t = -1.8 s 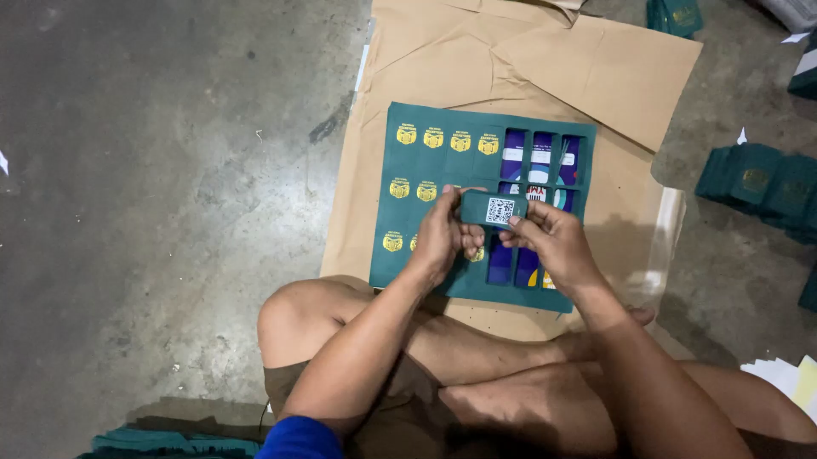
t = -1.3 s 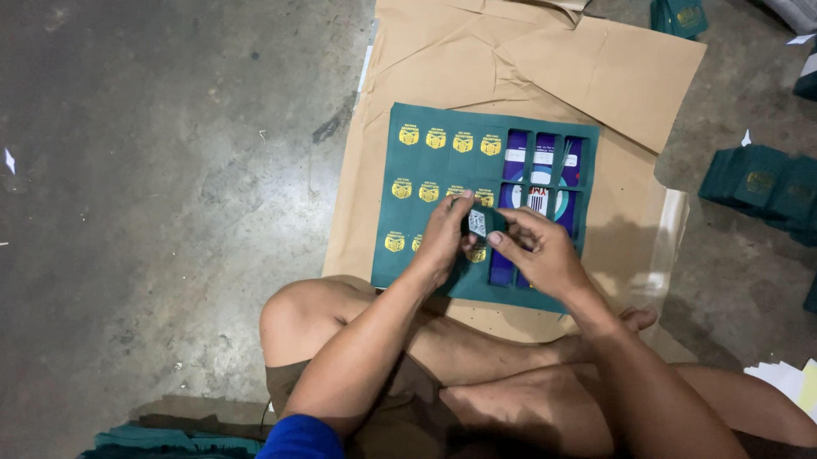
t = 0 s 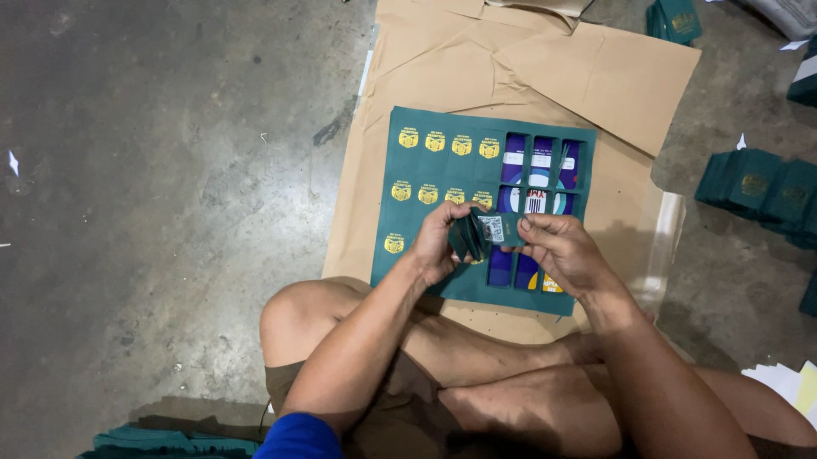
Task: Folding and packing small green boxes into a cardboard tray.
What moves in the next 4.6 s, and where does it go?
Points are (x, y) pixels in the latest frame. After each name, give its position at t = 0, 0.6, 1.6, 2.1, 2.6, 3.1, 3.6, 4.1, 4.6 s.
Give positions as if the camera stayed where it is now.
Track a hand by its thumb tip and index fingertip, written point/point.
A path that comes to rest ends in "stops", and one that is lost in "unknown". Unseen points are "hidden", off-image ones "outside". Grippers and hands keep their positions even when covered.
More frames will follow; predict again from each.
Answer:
right hand: (524, 222)/(506, 227) (525, 219)/(508, 228) (509, 242)/(499, 225) (531, 226)/(514, 225) stops

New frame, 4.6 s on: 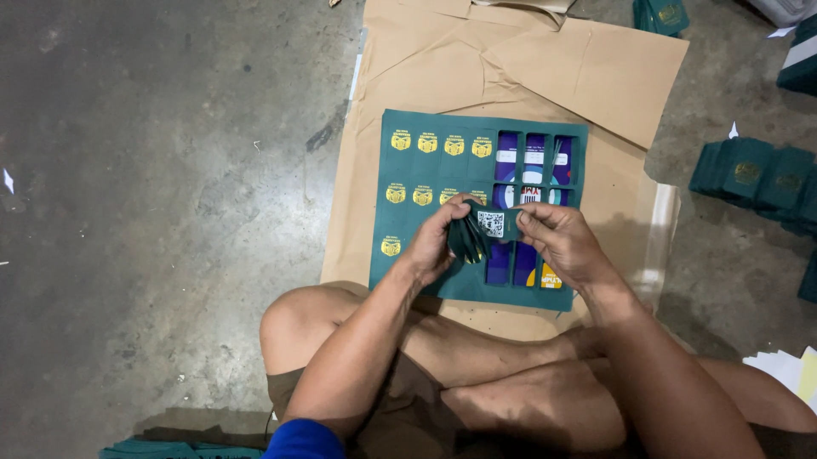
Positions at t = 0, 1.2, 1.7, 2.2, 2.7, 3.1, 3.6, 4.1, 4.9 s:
right hand: (523, 217)/(508, 215) (525, 218)/(504, 220) (525, 217)/(503, 218) (526, 218)/(504, 220) (525, 217)/(503, 218) (525, 218)/(501, 220) (525, 206)/(517, 196) (527, 204)/(520, 195) (492, 234)/(487, 226)

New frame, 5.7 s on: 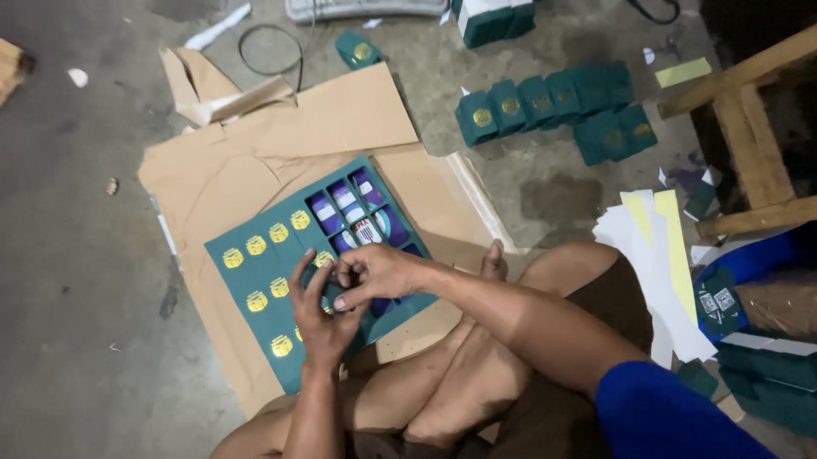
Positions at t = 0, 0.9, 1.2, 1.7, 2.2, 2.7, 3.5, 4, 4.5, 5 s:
stack of green die-cut cards: (336, 286) (568, 129) (562, 130) (559, 129) (542, 136) stops
stack of green die-cut cards: (303, 224) (303, 224) (303, 224) (303, 224) (303, 224) (303, 224) (280, 191) (284, 189) (298, 192) (299, 205)
left hand: (365, 290)/(327, 261) (348, 268)/(326, 257) (349, 272)/(325, 259) (347, 275)/(323, 263) (319, 272)/(302, 260) (230, 227)/(226, 224) (218, 219)/(212, 217) (234, 217)/(227, 214) (250, 229)/(226, 204) (244, 238)/(227, 215)
right hand: (342, 307)/(350, 290) (564, 153)/(580, 138) (557, 150)/(572, 140) (553, 152)/(564, 142) (558, 145)/(569, 137) (307, 200)/(300, 183) (280, 190)/(276, 190) (267, 175)/(270, 176) (288, 166)/(291, 172) (288, 175)/(285, 176)

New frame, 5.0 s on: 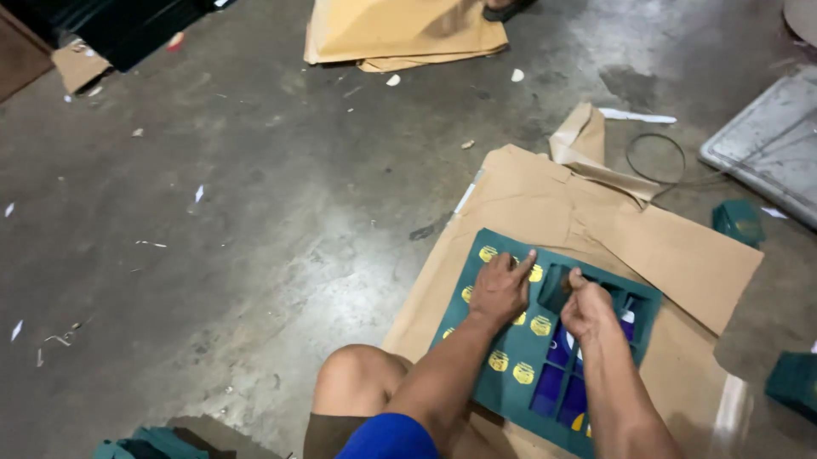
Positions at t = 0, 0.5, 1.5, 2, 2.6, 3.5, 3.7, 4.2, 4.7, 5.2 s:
stack of green die-cut cards: (555, 288) (545, 283) (541, 291) (546, 291) (548, 291) (544, 283) (558, 320) (573, 364) (565, 377) (569, 376)
left hand: (527, 277)/(536, 255) (560, 274)/(537, 267) (552, 279)/(537, 278) (559, 284)/(559, 278) (558, 284)/(554, 277) (540, 271)/(544, 267) (542, 304)/(552, 303) (586, 393)/(569, 320) (555, 340)/(558, 352) (544, 346)/(567, 383)
right hand: (576, 265)/(573, 263) (563, 270)/(553, 275) (562, 272)/(554, 273) (566, 269)/(554, 268) (568, 272)/(555, 270) (547, 303)/(571, 283) (565, 344)/(584, 320) (576, 381)/(618, 333) (576, 386)/(582, 368) (592, 374)/(587, 390)

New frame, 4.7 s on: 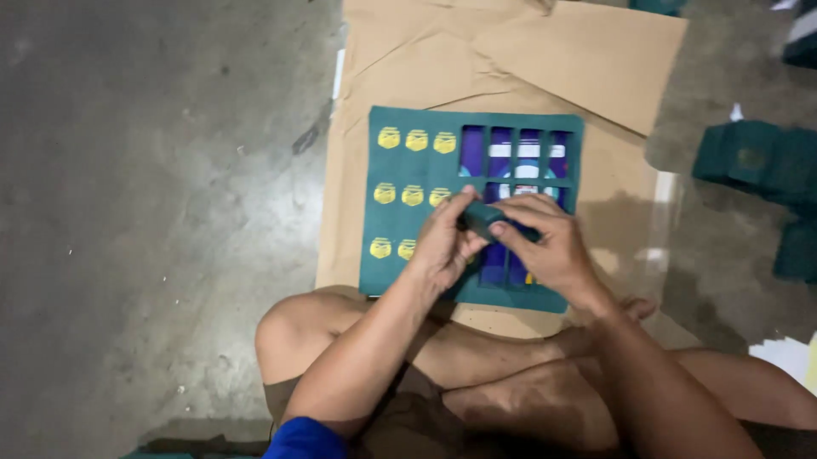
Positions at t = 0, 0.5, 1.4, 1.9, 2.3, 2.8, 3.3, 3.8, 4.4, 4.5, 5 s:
left hand: (466, 188)/(475, 198) (460, 198)/(494, 222) (464, 203)/(508, 231) (451, 190)/(471, 193) (472, 215)/(477, 199) (460, 192)/(469, 197) (455, 192)/(465, 203) (460, 201)/(477, 208) stops
right hand: (495, 229)/(498, 208) (512, 207)/(511, 223) (527, 203)/(507, 209) (495, 225)/(491, 205) (517, 216)/(500, 215) (486, 229)/(493, 202) (497, 227)/(494, 217) (511, 219)/(503, 215) (515, 216)/(504, 217) stops

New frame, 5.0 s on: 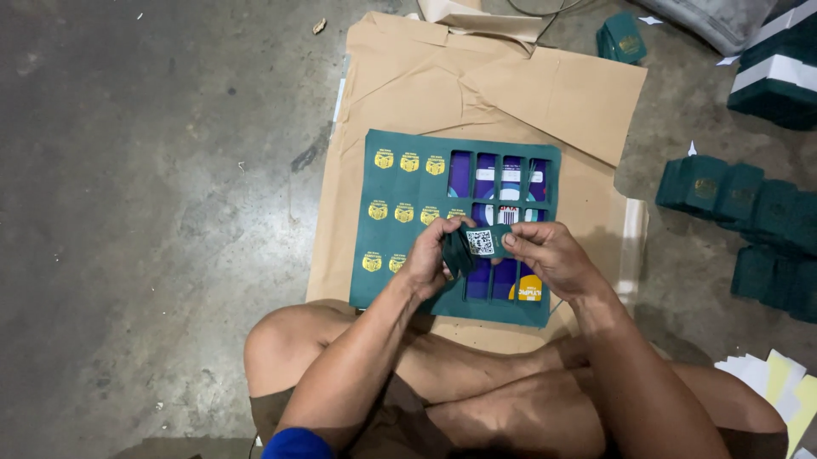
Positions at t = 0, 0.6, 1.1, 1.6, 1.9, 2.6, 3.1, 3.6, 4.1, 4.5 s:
stack of green die-cut cards: (472, 245) (473, 240) (480, 238) (480, 237) (478, 236) (487, 235) (487, 233) (496, 269) (525, 300) (520, 309)
single green card with QR code: hidden hidden hidden hidden hidden (496, 219) (491, 218) (521, 251) (605, 332) (773, 449)
left hand: (453, 219)/(472, 227) (456, 218)/(466, 227) (457, 217)/(475, 227) (458, 216)/(474, 227) (457, 217)/(476, 225) (461, 217)/(476, 214) (462, 212)/(475, 216) (471, 249)/(479, 258) (512, 281)/(531, 289) (520, 287)/(540, 309)
right hand: (509, 239)/(496, 242) (493, 246)/(486, 227) (517, 225)/(502, 221) (519, 224)/(503, 221) (514, 224)/(504, 214) (509, 220)/(515, 207) (519, 224)/(510, 215) (548, 266)/(556, 249) (629, 349)/(628, 350) outside/(746, 449)

